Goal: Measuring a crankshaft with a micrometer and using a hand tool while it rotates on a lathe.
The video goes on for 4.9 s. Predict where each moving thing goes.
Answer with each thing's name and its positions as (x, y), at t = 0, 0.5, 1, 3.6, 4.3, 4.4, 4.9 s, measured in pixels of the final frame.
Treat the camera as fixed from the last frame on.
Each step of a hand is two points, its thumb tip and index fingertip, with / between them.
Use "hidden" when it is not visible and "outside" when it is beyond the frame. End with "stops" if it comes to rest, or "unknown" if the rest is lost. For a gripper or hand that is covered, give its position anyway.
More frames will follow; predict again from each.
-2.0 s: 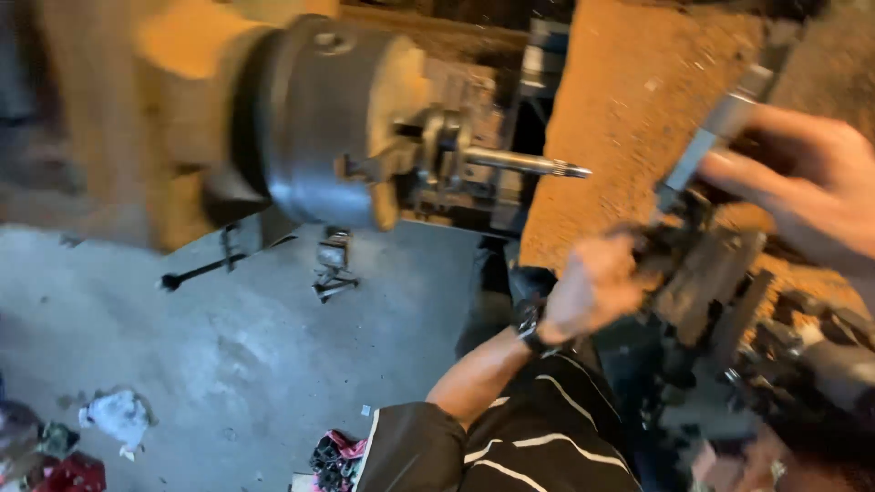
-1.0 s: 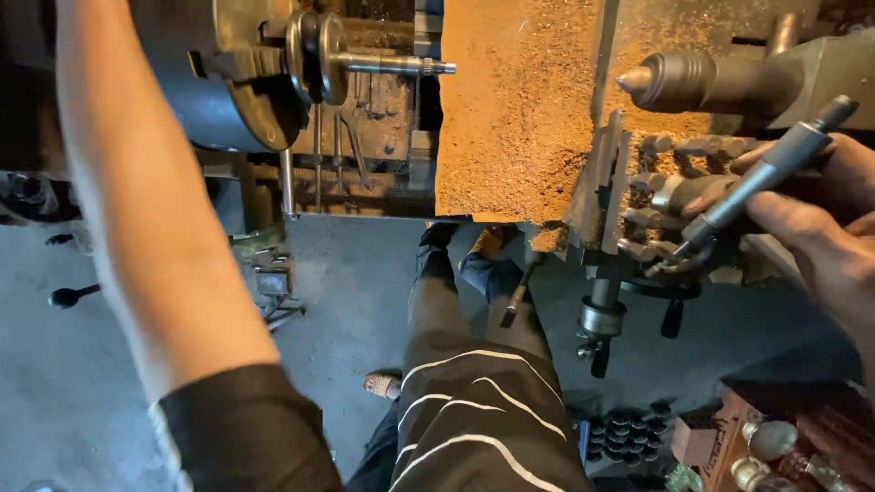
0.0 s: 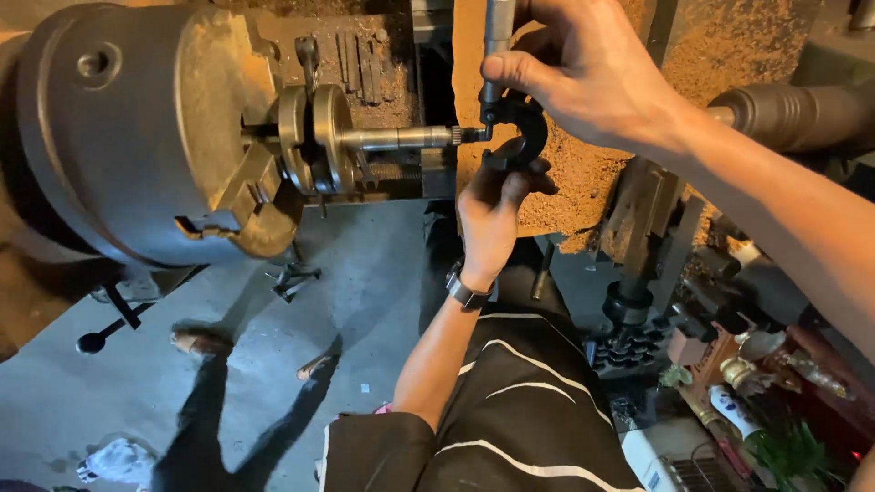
dark strip of emery cloth: hidden hidden hidden hidden hidden outside (539, 351)
left hand: (521, 173)/(526, 153) (504, 152)/(519, 170) (510, 151)/(520, 166) (54, 316)/(67, 332) unknown
right hand: (486, 66)/(486, 7) (482, 51)/outside unknown

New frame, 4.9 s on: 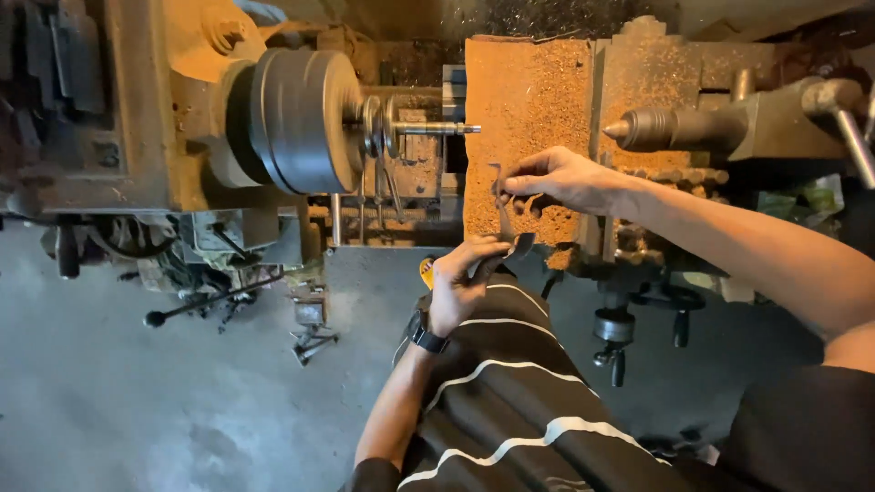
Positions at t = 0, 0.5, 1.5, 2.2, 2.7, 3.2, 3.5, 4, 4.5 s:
dark strip of emery cloth: (507, 223) (512, 167) (500, 155) (479, 145) stops
left hand: (500, 257)/(508, 249) (509, 184)/(507, 187) (504, 158)/(513, 158) (471, 160)/(478, 150) (480, 162)/(479, 153) (478, 158)/(482, 151) (478, 158)/(483, 152) stops
right hand: (505, 184)/(501, 192) (521, 145)/(520, 144) (523, 143)/(526, 142) (475, 141)/(481, 130) (478, 143)/(479, 135) (476, 136)/(480, 135) (477, 139)/(488, 139) (477, 137)/(481, 134) (475, 140)/(478, 126)

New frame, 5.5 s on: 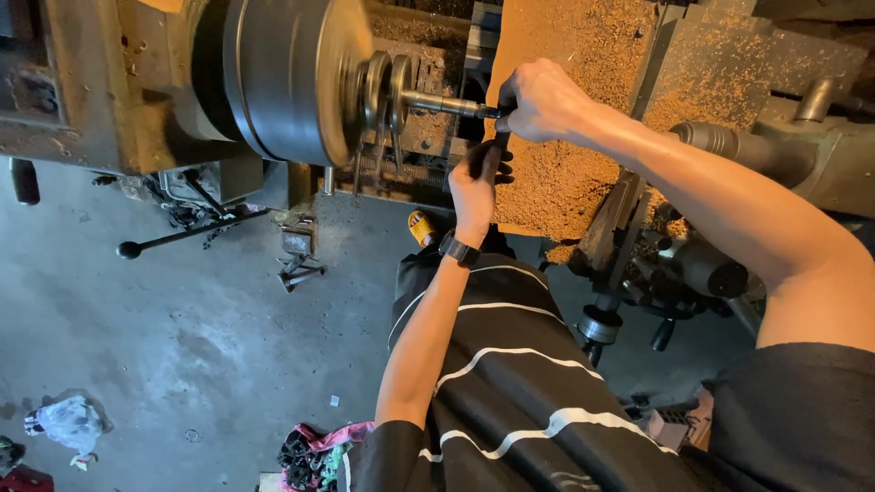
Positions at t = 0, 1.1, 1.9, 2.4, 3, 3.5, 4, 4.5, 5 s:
dark strip of emery cloth: (502, 130) (507, 131) (501, 135) (500, 136) (504, 129) (559, 151) (561, 154) (527, 141) (508, 131)
left hand: (496, 150)/(502, 145) (503, 148)/(511, 147) (494, 157)/(500, 148) (494, 157)/(498, 150) (498, 164)/(478, 125) (553, 181)/(554, 155) (533, 164)/(540, 158) (518, 149)/(518, 145) (505, 138)/(509, 138)
right hand: (495, 127)/(510, 109) (512, 118)/(506, 110) (506, 120)/(513, 123) (504, 125)/(508, 113) (506, 126)/(510, 118) (573, 138)/(553, 144) (570, 124)/(579, 149) (539, 130)/(536, 121) (508, 122)/(511, 107)

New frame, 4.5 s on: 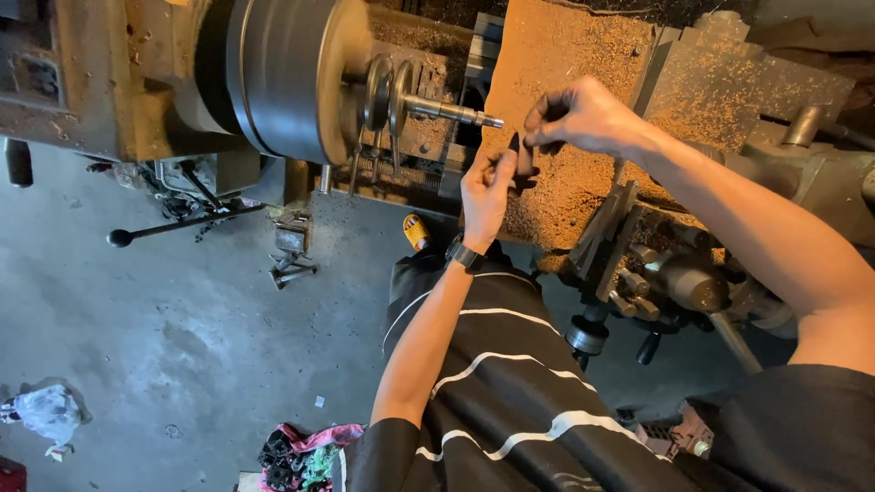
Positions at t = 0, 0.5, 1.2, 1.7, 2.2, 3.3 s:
dark strip of emery cloth: (521, 150) (503, 140) (499, 142) (496, 148) (496, 148) (503, 138)
left hand: (512, 158)/(512, 155) (500, 146)/(503, 147) (498, 161)/(500, 152) (497, 169)/(496, 159) (394, 229)/(393, 223) (215, 193)/(192, 175)
right hand: (532, 141)/(530, 132) (503, 131)/(506, 117) (500, 129)/(509, 131) (498, 130)/(505, 121) (505, 129)/(502, 122) (513, 132)/(517, 129)

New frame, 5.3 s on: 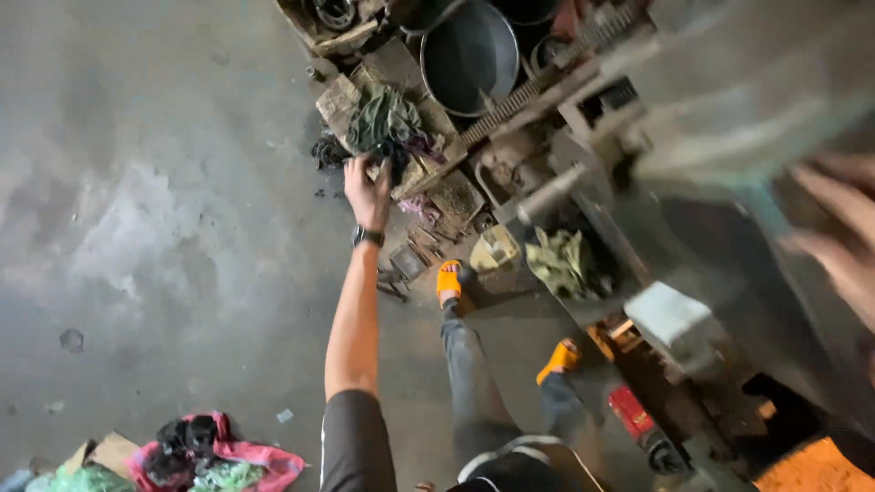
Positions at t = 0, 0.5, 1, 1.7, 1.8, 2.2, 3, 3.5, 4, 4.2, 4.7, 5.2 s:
dark cylindrical hand tool with pointed tip: hidden (387, 26) (369, 41) outside outside outside outside outside outside outside (369, 151) (407, 48)
left hand: (387, 160)/(376, 159) (396, 32)/(380, 43) (359, 56)/(352, 58) outside outside outside outside outside outside outside (375, 168)/(361, 191) (422, 54)/(412, 66)

